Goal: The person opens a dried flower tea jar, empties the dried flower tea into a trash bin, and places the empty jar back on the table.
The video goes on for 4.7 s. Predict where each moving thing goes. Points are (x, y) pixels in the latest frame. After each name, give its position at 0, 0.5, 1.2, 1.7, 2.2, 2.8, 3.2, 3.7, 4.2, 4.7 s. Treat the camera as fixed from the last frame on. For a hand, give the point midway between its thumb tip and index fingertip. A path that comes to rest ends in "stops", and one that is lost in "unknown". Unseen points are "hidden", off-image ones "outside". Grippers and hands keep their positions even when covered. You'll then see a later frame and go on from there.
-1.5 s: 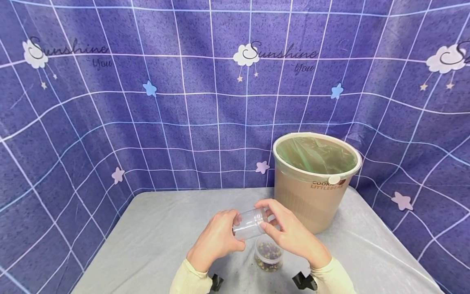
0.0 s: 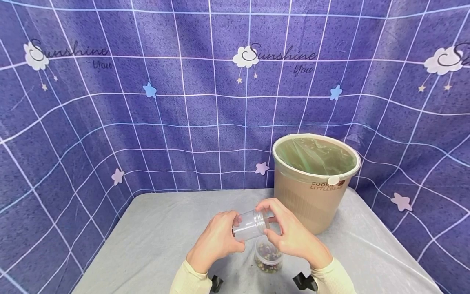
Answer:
clear plastic jar: (248, 225) (248, 225) (248, 226) (248, 226) (248, 225) (246, 224) (245, 223) (242, 218) (236, 214) (220, 211)
dried flower tea buds: hidden hidden hidden hidden hidden (233, 231) (232, 230) (229, 227) (222, 223) (208, 221)
left hand: (235, 234) (235, 234) (236, 234) (236, 234) (235, 234) (235, 232) (235, 231) (233, 226) (225, 224) (211, 219)
right hand: (258, 222) (257, 223) (259, 222) (260, 223) (262, 223) (266, 219) (268, 217) (268, 217) (264, 219) (259, 223)

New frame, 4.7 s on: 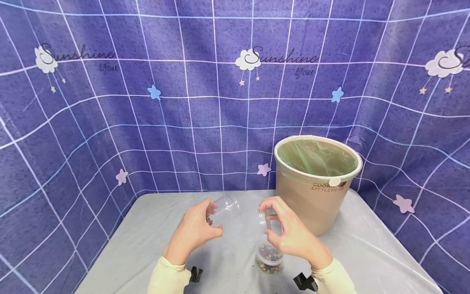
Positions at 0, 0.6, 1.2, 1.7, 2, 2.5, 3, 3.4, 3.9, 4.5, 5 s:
clear plastic jar: (222, 211) (207, 207) (204, 205) (200, 205) (200, 205) stops
clear round jar lid: (263, 222) (260, 225) (255, 223) (245, 226) (238, 231) (228, 239) (222, 249) (221, 255) (225, 261) hidden hidden
dried flower tea buds: (210, 220) (195, 218) (192, 217) (189, 217) (188, 217) stops
left hand: (213, 219) (199, 216) (195, 215) (192, 214) stops
right hand: (260, 222) (255, 225) (249, 222) (238, 227) (229, 231) (220, 238) (213, 246) (214, 254) (218, 260) (221, 264) (221, 265)

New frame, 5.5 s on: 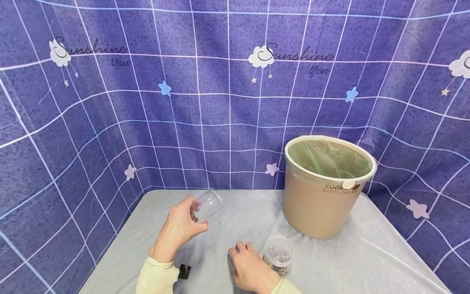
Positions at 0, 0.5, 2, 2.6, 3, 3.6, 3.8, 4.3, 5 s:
right hand: (228, 265) (228, 265) (229, 245) (235, 235) (240, 229) (263, 215) (273, 212) (299, 206) (324, 190)

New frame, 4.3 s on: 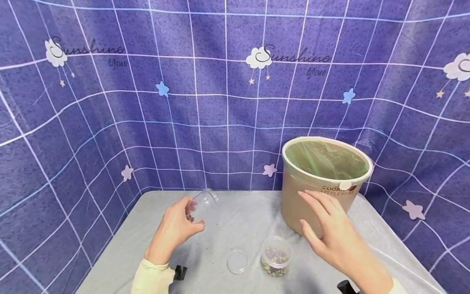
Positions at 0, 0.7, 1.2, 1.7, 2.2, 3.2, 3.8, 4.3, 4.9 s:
clear plastic jar: (202, 206) (202, 206) (203, 207) (203, 207) (203, 206) (205, 205) (217, 193) (229, 180) (244, 165)
dried flower tea buds: (190, 218) (190, 218) (191, 219) (191, 219) (192, 219) (194, 217) (204, 205) (216, 191) hidden
left hand: (195, 214) (194, 215) (195, 216) (196, 215) (196, 215) (198, 213) (208, 203) (219, 189) (232, 173)
right hand: (296, 207) (321, 191) (327, 181) (324, 184) stops

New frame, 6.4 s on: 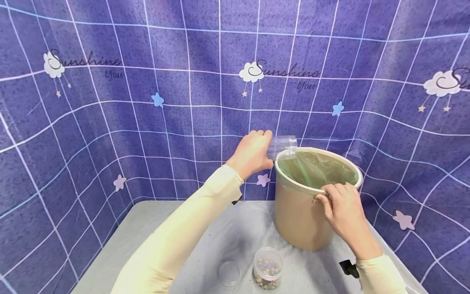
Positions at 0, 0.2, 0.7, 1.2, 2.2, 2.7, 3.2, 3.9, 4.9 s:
clear plastic jar: (281, 148) (287, 149) (290, 153) (290, 152) (292, 153) (295, 155) (297, 156) (297, 158) (296, 151)
dried flower tea buds: hidden hidden hidden (280, 157) (288, 160) (296, 165) hidden hidden hidden
left hand: (264, 153) (269, 153) (272, 152) (273, 151) (277, 144) (283, 144) (289, 144) (291, 144) (279, 145)

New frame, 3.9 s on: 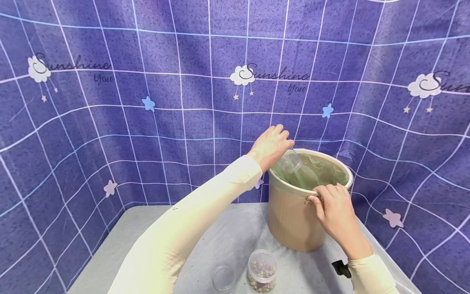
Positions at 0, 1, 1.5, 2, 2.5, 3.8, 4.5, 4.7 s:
clear plastic jar: (289, 159) (287, 152) (283, 145) (269, 146) (240, 150) (201, 185) (195, 205) (196, 214)
left hand: (283, 146) (270, 147) (268, 151) (261, 156) (240, 162) (208, 194) (199, 213) (200, 220)

